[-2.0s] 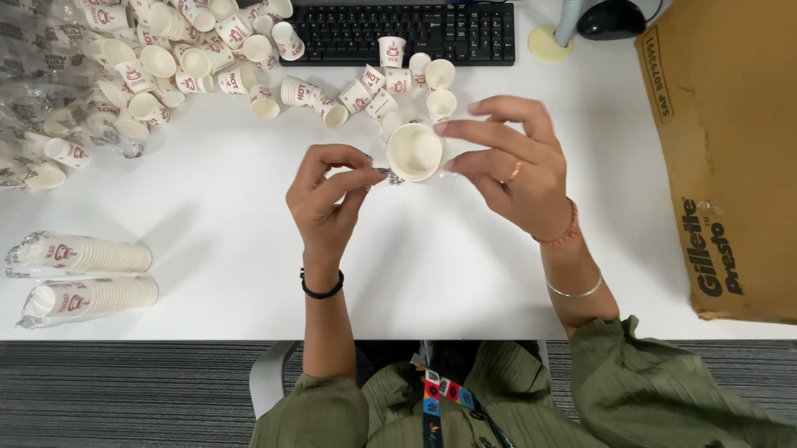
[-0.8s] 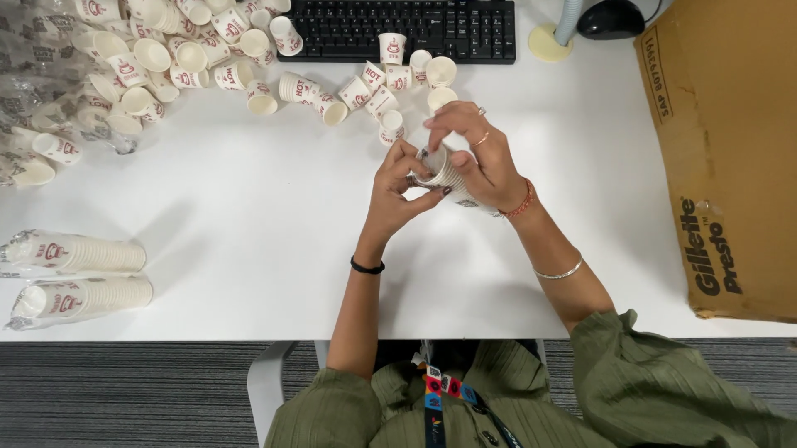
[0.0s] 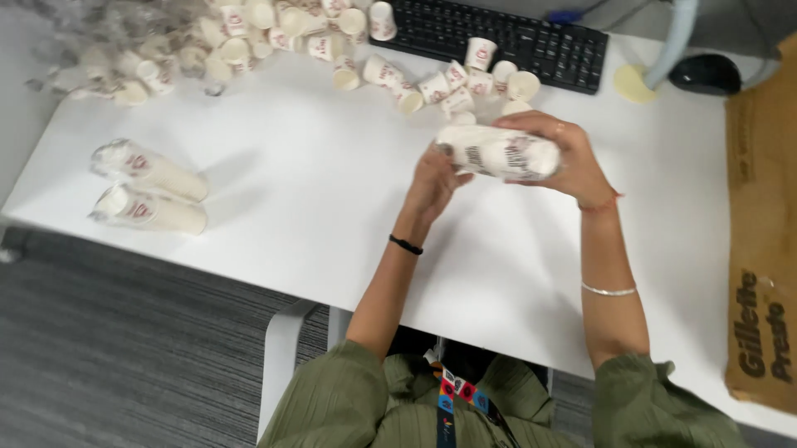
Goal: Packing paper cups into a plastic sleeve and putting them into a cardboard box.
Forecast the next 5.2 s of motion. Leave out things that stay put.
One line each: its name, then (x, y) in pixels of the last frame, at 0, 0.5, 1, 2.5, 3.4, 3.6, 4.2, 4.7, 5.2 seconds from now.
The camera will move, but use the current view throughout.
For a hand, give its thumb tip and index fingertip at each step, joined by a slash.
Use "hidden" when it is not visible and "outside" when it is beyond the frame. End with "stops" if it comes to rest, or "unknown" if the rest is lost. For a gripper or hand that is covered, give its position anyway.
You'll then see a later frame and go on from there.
stack of paper cups in plastic sleeve: (498, 152) (384, 183) (179, 202) (193, 191) stops
white paper cup: (463, 119) (463, 119) (463, 119) (494, 162) (500, 178) (497, 184) (495, 192) stops
white paper cup: (516, 111) (516, 111) (516, 111) (516, 111) (516, 111) (516, 111) (484, 149) (492, 190) (491, 190)
nested white paper cups: (522, 86) (522, 86) (522, 86) (522, 86) (522, 86) (522, 86) (522, 86) (522, 86) (519, 133)
left hand: (449, 149)/(454, 126) (400, 196)/(377, 164) (221, 212)/(177, 219) (505, 169)/(491, 152) (500, 197)/(501, 169) (496, 205)/(503, 168) (493, 161)/(484, 117) (491, 213)/(501, 175) (490, 158)/(488, 141)
right hand: (507, 182)/(505, 123) (487, 172)/(474, 146) (494, 155)/(485, 141) (499, 180)/(515, 150) (524, 171)/(530, 141) (528, 154)/(542, 118) (523, 163)/(511, 158) (541, 123)/(554, 95) (540, 132)/(547, 121)

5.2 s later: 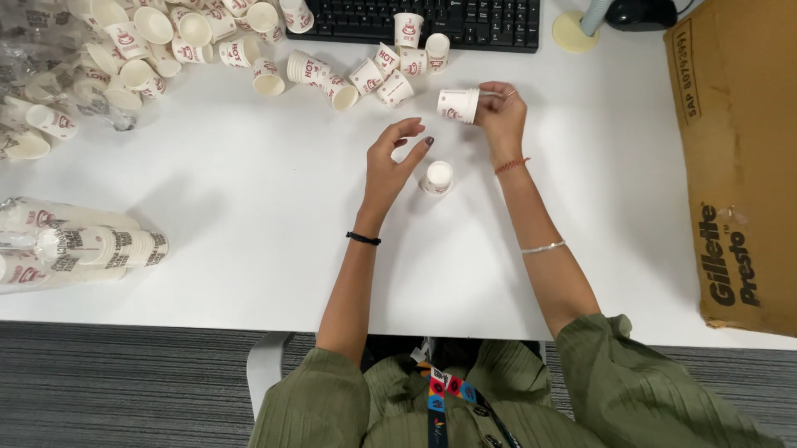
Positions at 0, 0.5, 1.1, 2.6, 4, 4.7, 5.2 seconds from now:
nested white paper cups: (458, 106) (451, 137) (471, 130) (442, 167) hidden hidden hidden
white paper cup: (340, 93) (340, 93) (340, 93) (340, 93) (340, 93) (377, 112) (448, 143)
left hand: (429, 142)/(423, 124) (425, 139)/(422, 122) (452, 178)/(448, 130) (426, 183)/(416, 153) (444, 148)/(422, 103) (364, 109)/(359, 112) (445, 158)/(439, 115)
right hand: (476, 103)/(481, 91) (462, 134)/(461, 124) (476, 125)/(479, 112) (444, 182)/(445, 157) (491, 104)/(466, 110) (487, 102)/(464, 111) (480, 105)/(466, 108)

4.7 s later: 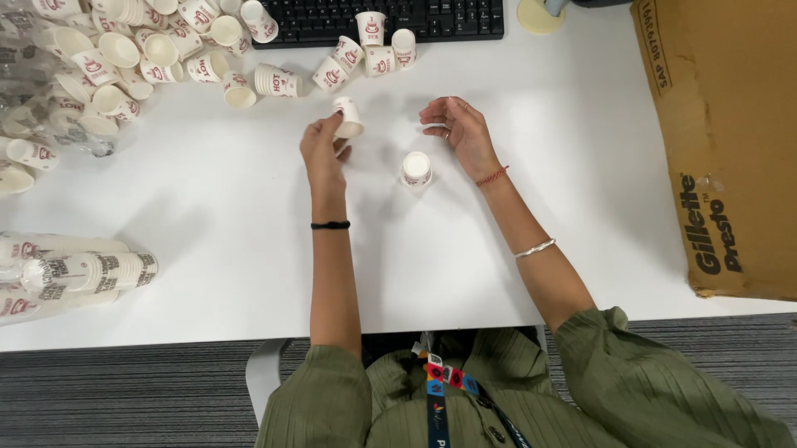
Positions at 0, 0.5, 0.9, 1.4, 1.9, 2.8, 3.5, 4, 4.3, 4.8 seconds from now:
white paper cup: (347, 118) (416, 143) (411, 166) (418, 168) hidden hidden hidden hidden hidden hidden
white paper cup: (403, 47) (403, 47) (403, 47) (406, 55) (413, 157) (423, 167) hidden hidden hidden hidden
white paper cup: (380, 61) (380, 61) (380, 61) (380, 61) (380, 61) (391, 73) (415, 172) (417, 166) (417, 166) hidden
white paper cup: (349, 52) (349, 52) (349, 52) (349, 52) (349, 52) (349, 52) (349, 52) (381, 138) (413, 104) (409, 158)
white paper cup: (330, 75) (330, 75) (330, 75) (330, 75) (330, 75) (330, 75) (330, 75) (345, 124) (344, 140) (355, 145)
left hand: (333, 116)/(329, 119) (414, 158)/(405, 116) (413, 189)/(418, 145) (368, 138)/(370, 128) (354, 138)/(360, 135) (350, 142)/(356, 138) (367, 146)/(343, 119) (356, 148)/(358, 108) (369, 143)/(344, 114) (383, 154)/(370, 125)
right hand: (451, 98)/(430, 109) (446, 101)/(433, 106) (432, 91)/(430, 82) (405, 71)/(400, 45) (420, 166)/(425, 152) (394, 90)/(389, 57) (409, 165)/(400, 142) (381, 151)/(382, 118) (413, 113)/(414, 96) (426, 171)/(425, 156)

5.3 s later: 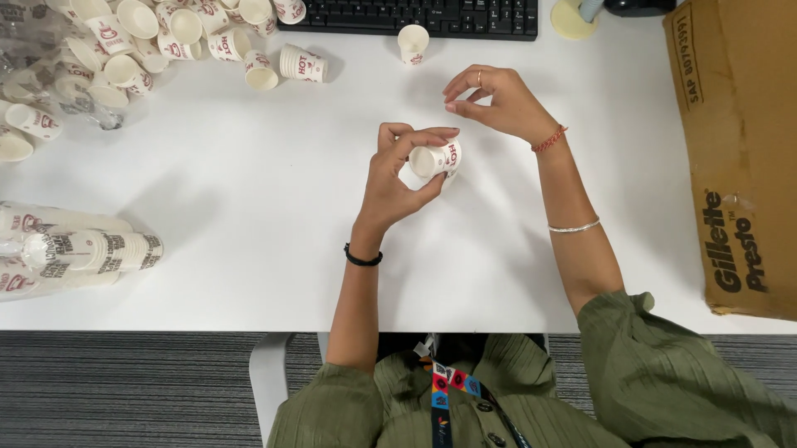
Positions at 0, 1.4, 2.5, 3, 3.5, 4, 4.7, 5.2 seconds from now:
white paper cup: (412, 44) (436, 158) (434, 145) hidden hidden hidden hidden hidden
short stack of paper cups: (303, 65) (303, 65) (379, 111) (359, 111) (388, 129) (399, 135) (396, 137) (383, 129)
left hand: (443, 177)/(447, 145) (443, 189)/(428, 145) (358, 126)/(364, 117) (349, 129)/(350, 123) (391, 152)/(387, 143) (398, 157)/(392, 160) (387, 153)/(383, 158) (375, 147)/(376, 150)
right hand: (449, 108)/(448, 101) (440, 172)/(421, 147) (406, 148)/(408, 96) (450, 159)/(425, 122) (410, 149)/(408, 109) (412, 151)/(413, 104) (406, 160)/(410, 107) (436, 148)/(434, 121)

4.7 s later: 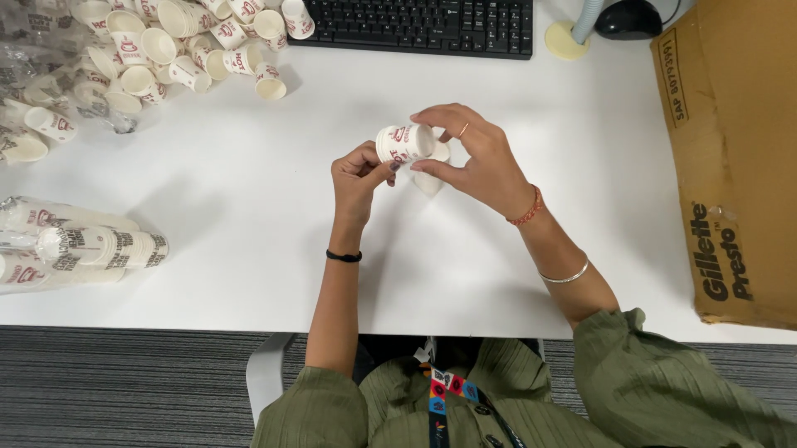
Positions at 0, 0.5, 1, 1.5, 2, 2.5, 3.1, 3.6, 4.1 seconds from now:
short stack of paper cups: (403, 143) (390, 136) (395, 142) (394, 143) (439, 146) (432, 148) (464, 157) stops
left hand: (393, 160)/(390, 164) (382, 154)/(383, 156) (393, 162)/(391, 165) (387, 159)/(387, 162) (380, 152)/(384, 141) (392, 158)/(395, 148) (378, 148)/(384, 139) (441, 164)/(449, 161) outside
right hand: (413, 165)/(417, 115) (441, 154)/(439, 128) (420, 161)/(424, 128) (420, 169)/(423, 120) (443, 152)/(439, 120) (439, 148)/(428, 130) (515, 197)/(513, 170) outside outside

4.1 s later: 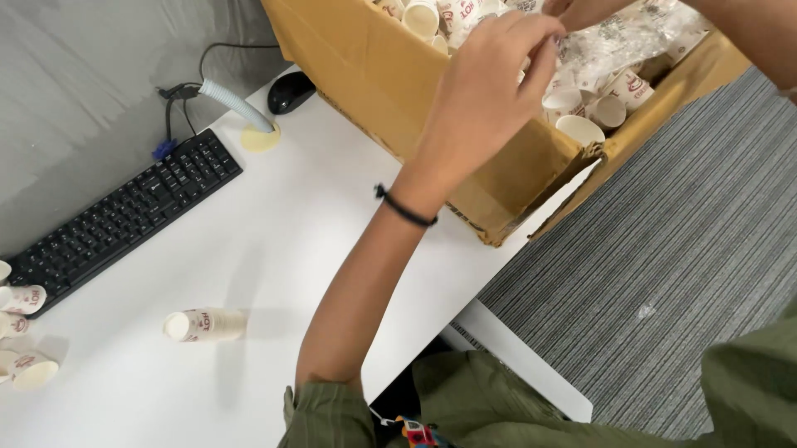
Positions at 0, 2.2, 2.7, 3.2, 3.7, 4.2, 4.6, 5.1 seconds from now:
bunch of paper cups: hidden (537, 84) (326, 202) (117, 318) (125, 360) (63, 417) stops
empty clear plastic sleeve: (616, 44) hidden hidden (234, 185) (202, 300) stops
white paper cup: hidden hidden hidden hidden hidden (252, 254) (211, 269) (155, 363)
left hand: (545, 54)/(544, 53) (514, 87)/(501, 63) unknown

